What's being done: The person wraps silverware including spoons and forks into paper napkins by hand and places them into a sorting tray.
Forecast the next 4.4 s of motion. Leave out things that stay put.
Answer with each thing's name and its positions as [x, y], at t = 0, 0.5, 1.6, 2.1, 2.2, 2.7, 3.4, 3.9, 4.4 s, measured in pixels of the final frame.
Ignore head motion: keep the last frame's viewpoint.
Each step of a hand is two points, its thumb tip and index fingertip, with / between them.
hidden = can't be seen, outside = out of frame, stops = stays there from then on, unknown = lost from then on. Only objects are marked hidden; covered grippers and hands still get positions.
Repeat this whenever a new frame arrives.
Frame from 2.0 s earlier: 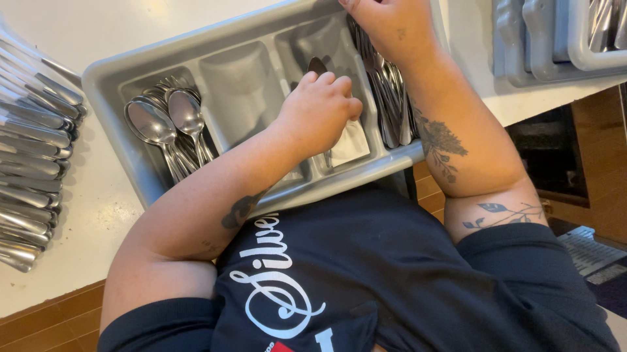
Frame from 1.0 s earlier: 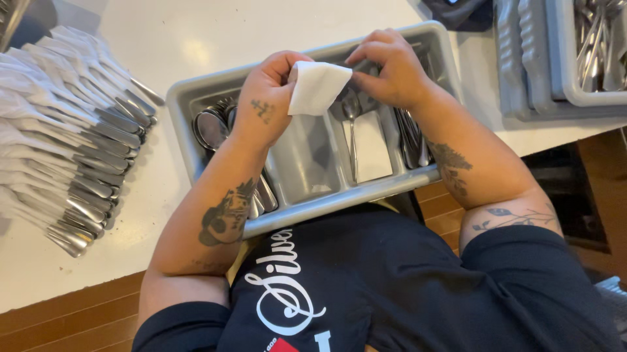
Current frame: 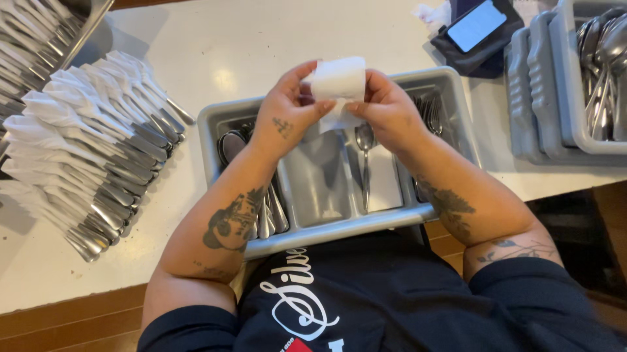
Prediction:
white paper napkin: [339, 86] [345, 86] [336, 94] [351, 90] [349, 93] [336, 104] [334, 102] [332, 92] [362, 70]
left hand: [332, 103]/[317, 57] [332, 119]/[309, 38] [325, 105]/[339, 92] [221, 62]/[209, 42] [256, 73]/[238, 40] [310, 105]/[336, 81] [322, 110]/[336, 84] [325, 104]/[323, 63] [251, 66]/[252, 52]
right hand: [351, 101]/[345, 78] [349, 100]/[345, 85] [354, 100]/[351, 87] [377, 80]/[363, 71] [372, 86]/[356, 73] [352, 102]/[342, 84] [353, 103]/[344, 85] [358, 96]/[355, 92] [383, 76]/[374, 69]

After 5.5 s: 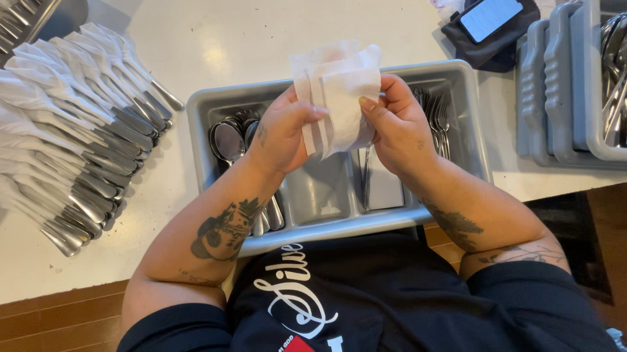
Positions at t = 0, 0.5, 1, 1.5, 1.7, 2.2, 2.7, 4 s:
white paper napkin: [337, 98] [337, 98] [335, 97] [319, 80] [200, 99] [301, 110] [272, 123] [259, 70]
large metal spoon: hidden hidden hidden hidden hidden hidden [375, 69] [397, 119]
left hand: [316, 108]/[340, 75] [314, 117]/[341, 74] [323, 109]/[339, 80] [309, 99]/[322, 76] [225, 134]/[204, 91] [300, 165]/[300, 136] [284, 153]/[283, 122] [269, 93]/[270, 60]
right hand: [368, 100]/[363, 82] [367, 99]/[362, 82] [364, 100]/[361, 81] [377, 78]/[376, 65] [330, 115]/[336, 99] [262, 156]/[260, 125] [366, 84]/[364, 86] [401, 142]/[400, 107]

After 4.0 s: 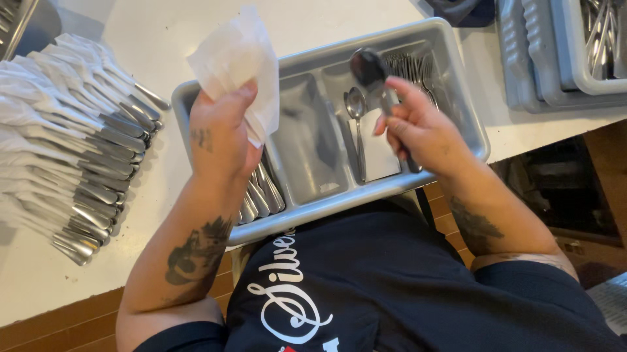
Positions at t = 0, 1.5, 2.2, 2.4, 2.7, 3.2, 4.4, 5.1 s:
white paper napkin: [238, 68] [315, 144] [314, 149] [308, 146] [293, 145] [300, 170] [318, 149] [285, 82]
large metal spoon: [385, 100] [324, 185] [314, 183] [312, 184] [311, 185] [319, 190] [324, 184] [305, 102]
left hand: [251, 90]/[248, 57] [322, 156]/[301, 71] [311, 158]/[281, 80] [306, 153]/[277, 79] [305, 158]/[280, 77] [297, 177]/[301, 101] [326, 159]/[329, 144] [279, 68]/[293, 58]
right hand: [392, 122]/[387, 88] [336, 155]/[342, 125] [332, 175]/[322, 145] [328, 172]/[317, 146] [330, 172]/[300, 152] [325, 163]/[330, 150] [329, 160]/[329, 141] [341, 135]/[333, 143]

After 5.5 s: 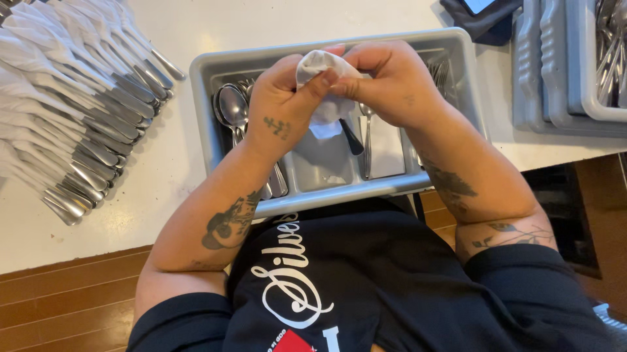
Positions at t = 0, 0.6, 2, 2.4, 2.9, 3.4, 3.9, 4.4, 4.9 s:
white paper napkin: [325, 83] [297, 69] [288, 60] [273, 56] [275, 61] [263, 44] [258, 44] [259, 47] [264, 53]
large metal spoon: [337, 110] [310, 81] [313, 73] [308, 76] [311, 82] [305, 81] [302, 80] [303, 80] [307, 85]
left hand: [327, 73]/[334, 70] [296, 53]/[303, 33] [285, 58]/[285, 22] [296, 68]/[305, 53] [296, 73]/[310, 65] [296, 73]/[307, 68] [296, 70]/[309, 69] [303, 75]/[313, 75] [312, 85]/[320, 85]
right hand: [333, 86]/[336, 70] [337, 106]/[313, 70] [346, 86]/[345, 110] [337, 101]/[341, 106] [341, 109]/[337, 117] [348, 109]/[346, 125] [344, 109]/[341, 117] [342, 117]/[339, 127] [348, 110]/[343, 131]

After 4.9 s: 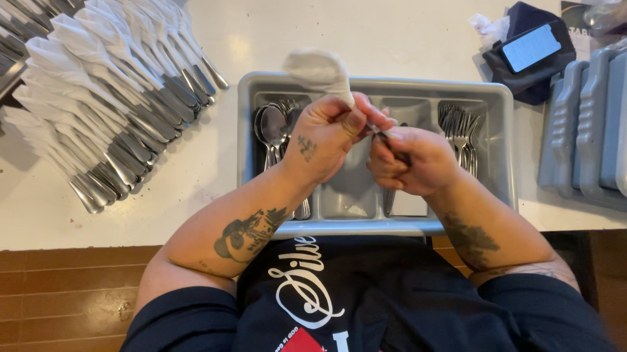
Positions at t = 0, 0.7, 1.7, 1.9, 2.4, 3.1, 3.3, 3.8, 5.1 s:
white paper napkin: [321, 74] [312, 67] [315, 26] outside [90, 36] hidden hidden hidden hidden
large metal spoon: [355, 110] [349, 98] [340, 67] [249, 25] [124, 65] hidden hidden hidden hidden
small metal spoon: [390, 199] [390, 199] [390, 199] [390, 199] [390, 199] [390, 199] [390, 199] [390, 199] [411, 177]
left hand: [361, 110]/[368, 112] [359, 107]/[367, 108] [346, 77]/[354, 70] [258, 35]/[263, 17] [134, 61]/[134, 71] [236, 18]/outside [385, 45]/outside [390, 90]/[387, 80] [392, 119]/[397, 95]
right hand: [390, 138]/[380, 157] [386, 134]/[383, 140] [387, 133]/[434, 82] [403, 123]/[446, 74] [404, 124]/[447, 79] [475, 122]/[491, 85] [490, 120]/[500, 94] [465, 93]/[477, 78] [406, 176]/[396, 140]

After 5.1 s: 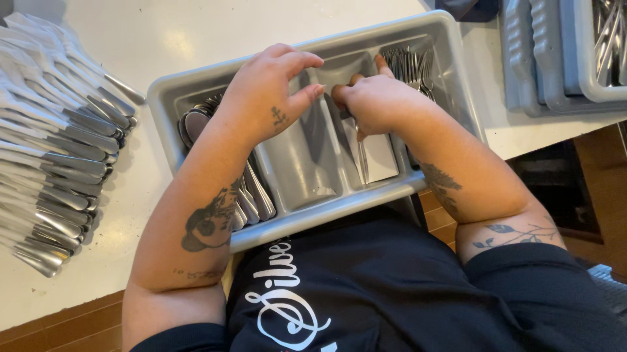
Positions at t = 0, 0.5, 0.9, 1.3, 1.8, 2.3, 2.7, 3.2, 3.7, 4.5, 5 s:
stack of folded white napkins: [376, 154] [359, 129] [301, 132] [292, 134] [297, 161] [296, 156] stops
small metal spoon: [361, 145] [341, 115] [316, 112] [350, 77] [360, 71] [358, 74] [356, 75] [355, 77] [355, 75] stops
left hand: [318, 91]/[317, 62] [339, 108]/[326, 46] [318, 96]/[319, 47] [300, 98]/[295, 84] [307, 127]/[292, 103] [295, 130]/[293, 108] [294, 132]/[293, 111] [308, 140]/[298, 109] [303, 145]/[302, 114] [294, 134]/[303, 113] [285, 127]/[303, 115]
right hand: [363, 141]/[343, 106] [359, 107]/[357, 82] [345, 103]/[348, 76] [371, 40]/[383, 39] [374, 31]/outside [366, 37]/outside [364, 40]/outside [364, 42]/outside [362, 40]/[373, 7] [361, 44]/[371, 9] [355, 50]/[371, 11]

